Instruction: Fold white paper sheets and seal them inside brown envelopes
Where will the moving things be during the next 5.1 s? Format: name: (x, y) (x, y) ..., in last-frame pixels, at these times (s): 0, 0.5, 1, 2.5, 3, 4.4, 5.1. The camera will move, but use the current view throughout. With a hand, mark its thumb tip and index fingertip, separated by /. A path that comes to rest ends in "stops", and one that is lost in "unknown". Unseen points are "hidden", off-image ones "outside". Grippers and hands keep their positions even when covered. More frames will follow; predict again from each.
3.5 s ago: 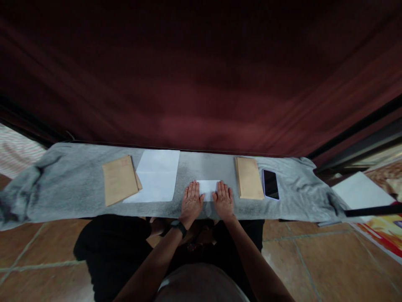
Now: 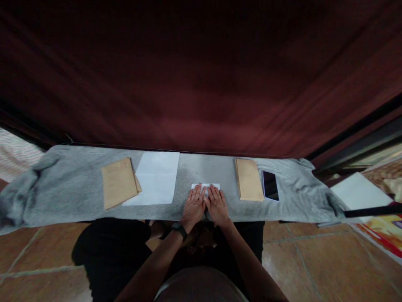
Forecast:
left hand: (203, 200)/(205, 188) (199, 198)/(196, 186) (200, 206)/(199, 193) (208, 221)/(207, 203) (194, 206)/(192, 195) (197, 199)/(191, 185) (120, 191)/(106, 197)
right hand: (207, 199)/(207, 189) (212, 198)/(215, 187) (212, 199)/(215, 187) (208, 212)/(208, 199) (210, 213)/(213, 199) (221, 197)/(221, 195) (223, 198)/(222, 197)

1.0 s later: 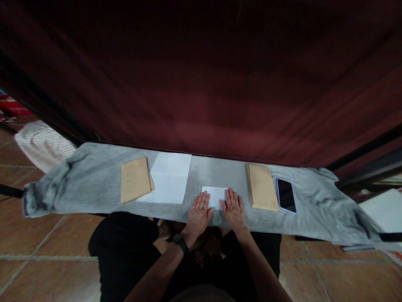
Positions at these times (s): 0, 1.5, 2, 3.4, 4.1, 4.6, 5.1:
folded white paper: (215, 197) (216, 199) (216, 199) (220, 198) (222, 199) stops
brown envelope: (136, 179) (136, 179) (136, 179) (136, 179) (134, 178) (132, 180) (184, 192)
left hand: (211, 209)/(210, 195) (218, 226)/(217, 206) (204, 208)/(203, 198) (207, 201)/(202, 187) (136, 186)/(123, 191) (143, 191)/(137, 195) (197, 203)/(191, 207)
right hand: (223, 203)/(226, 191) (218, 216)/(219, 203) (221, 217)/(224, 203) (232, 201)/(232, 200) (235, 202)/(233, 202) (235, 202)/(235, 199) (218, 200)/(217, 197)

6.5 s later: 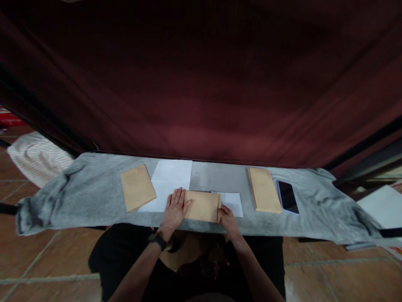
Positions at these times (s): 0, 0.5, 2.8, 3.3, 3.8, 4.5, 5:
brown envelope: (195, 206) (195, 206) (222, 244) (213, 235) (213, 238) (196, 214) (191, 206)
left hand: (189, 203)/(185, 190) (207, 229)/(213, 197) (208, 252)/(230, 241) (201, 241)/(223, 231) (204, 245)/(224, 234) (197, 223)/(207, 202) (197, 216)/(201, 193)

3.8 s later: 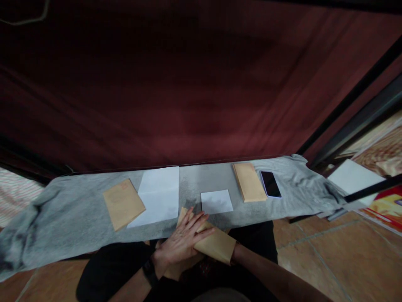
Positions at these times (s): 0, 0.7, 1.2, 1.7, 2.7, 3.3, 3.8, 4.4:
folded white paper: (216, 202) (216, 202) (216, 201) (226, 189) (228, 196) (227, 201) stops
brown envelope: (205, 236) (186, 217) (181, 211) (181, 212) (183, 210) stops
left hand: (199, 245)/(216, 229) (190, 226)/(196, 203) (190, 219)/(190, 196) (191, 219)/(189, 196) (192, 220)/(195, 196) stops
right hand: (190, 237)/(186, 217) (214, 220)/(207, 218) (225, 204)/(230, 200) (233, 199)/(233, 199) (240, 202)/(238, 200) (240, 204)/(238, 201) (239, 206)/(237, 207) (239, 205)/(237, 205)

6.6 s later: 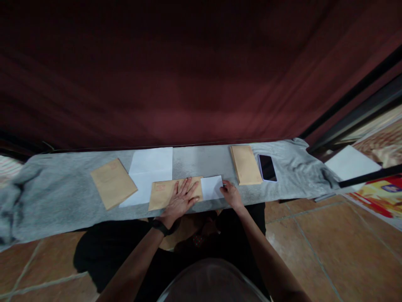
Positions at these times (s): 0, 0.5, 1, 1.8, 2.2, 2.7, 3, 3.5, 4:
folded white paper: (209, 188) (208, 188) (207, 187) (201, 187) (201, 188) (199, 188) (198, 188) (198, 188) hidden
left hand: (197, 199)/(197, 184) (200, 202)/(201, 187) (200, 201)/(200, 187) (191, 206)/(191, 178) stops
right hand: (223, 189)/(221, 183) (221, 189)/(221, 182) (222, 188)/(222, 182) (211, 189)/(208, 183) (209, 189)/(207, 185) (205, 189)/(203, 188) (202, 189)/(200, 190) stops

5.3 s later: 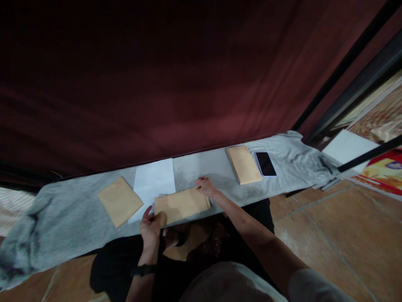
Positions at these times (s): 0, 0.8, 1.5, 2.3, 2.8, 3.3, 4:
brown envelope: (182, 206) (194, 177) (202, 174) (199, 178) stops
right hand: (197, 189)/(195, 187) (210, 188)/(210, 189) (211, 189)/(208, 188) (212, 201)/(207, 198) (212, 196)/(209, 197) (207, 204)/(200, 198) (212, 206)/(208, 196)

